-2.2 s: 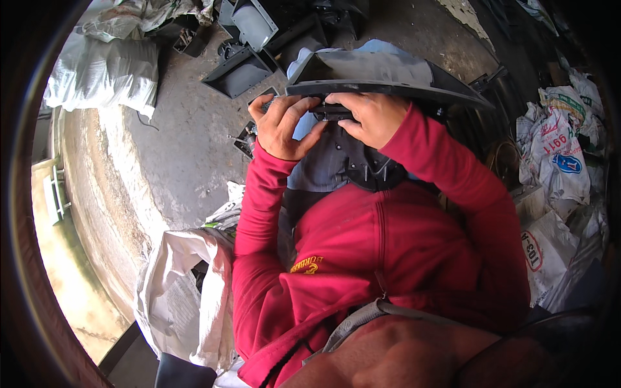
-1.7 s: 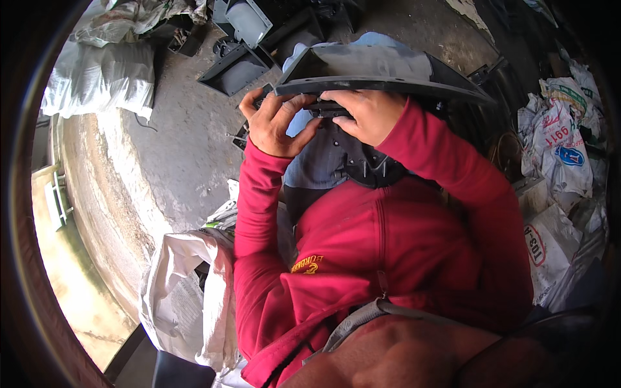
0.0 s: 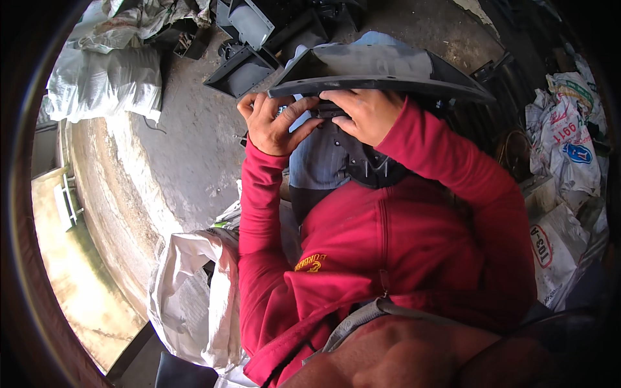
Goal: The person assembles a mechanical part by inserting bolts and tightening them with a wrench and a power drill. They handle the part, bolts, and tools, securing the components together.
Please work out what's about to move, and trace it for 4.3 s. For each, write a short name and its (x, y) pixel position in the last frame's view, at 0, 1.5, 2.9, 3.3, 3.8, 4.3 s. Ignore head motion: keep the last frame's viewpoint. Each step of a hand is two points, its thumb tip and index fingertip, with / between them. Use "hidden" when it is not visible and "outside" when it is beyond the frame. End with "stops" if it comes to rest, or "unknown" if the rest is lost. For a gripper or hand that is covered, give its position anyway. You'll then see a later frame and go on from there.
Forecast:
black plastic housing assembly with round flange: (375, 105) (407, 126) (388, 145) (381, 151) stops
cordless power drill: hidden (249, 160) (258, 127) (301, 85) (312, 78) (326, 73)
left hand: (318, 122)/(307, 98) (420, 113)/(419, 89) (262, 180)/(242, 108) (282, 139)/(296, 80) (291, 130)/(310, 74) (299, 129)/(325, 71)
right hand: (336, 119)/(326, 93) (353, 86)/(328, 77) (338, 108)/(326, 107) stops

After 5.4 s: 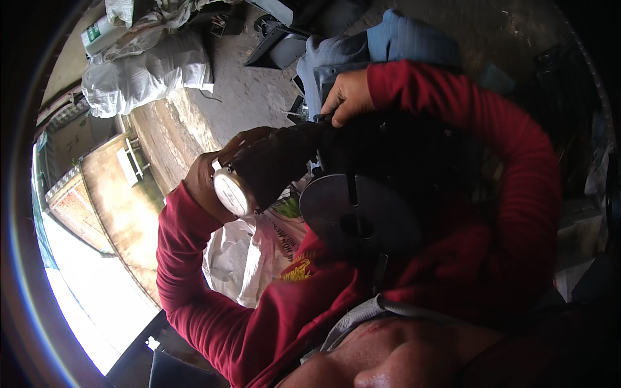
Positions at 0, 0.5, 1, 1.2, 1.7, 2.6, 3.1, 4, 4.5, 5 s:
black plastic housing assembly with round flange: (383, 170) (383, 175) (381, 173) (382, 173) (376, 169) (431, 109) (437, 102) (397, 97) (393, 100) (374, 135)
cordless power drill: (266, 169) (264, 175) (258, 163) (253, 167) (260, 177) (275, 148) (313, 141) (285, 175) stops
left hand: (269, 191)/(280, 140) (283, 185)/(301, 143) (270, 181)/(282, 139) (270, 191)/(271, 154) (280, 179)/(287, 147) (254, 150)/(271, 136) (293, 147)/(300, 143) (313, 90)/(319, 91) (270, 53)/(278, 44) (287, 113)/(290, 89)
right hand: (335, 126)/(326, 123) (334, 131)/(327, 128) (334, 122)/(327, 121) (335, 110)/(328, 118) (338, 113)/(326, 120) (486, 77)/(488, 90) (454, 63)/(462, 72) (458, 51)/(464, 57) outside (477, 132)/(475, 75)

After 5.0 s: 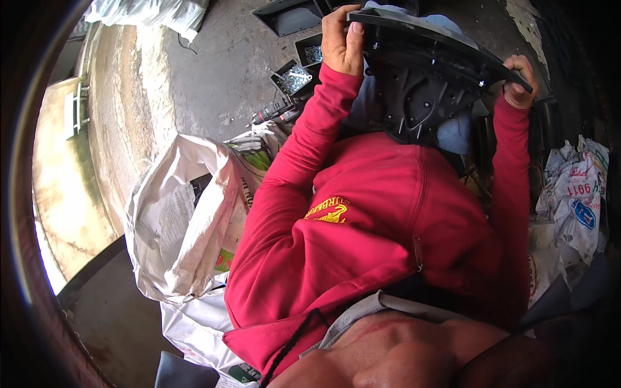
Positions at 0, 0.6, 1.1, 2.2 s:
black plastic housing assembly with round flange: (429, 73) (429, 65) (430, 71) (428, 60)
left hand: (353, 25)/(356, 12) (415, 74)/(429, 54) (417, 76)/(426, 56) (427, 126)/(438, 118)
right hand: (511, 89)/(503, 63) (440, 83)/(445, 63) (436, 83)/(441, 66) (452, 88)/(416, 88)

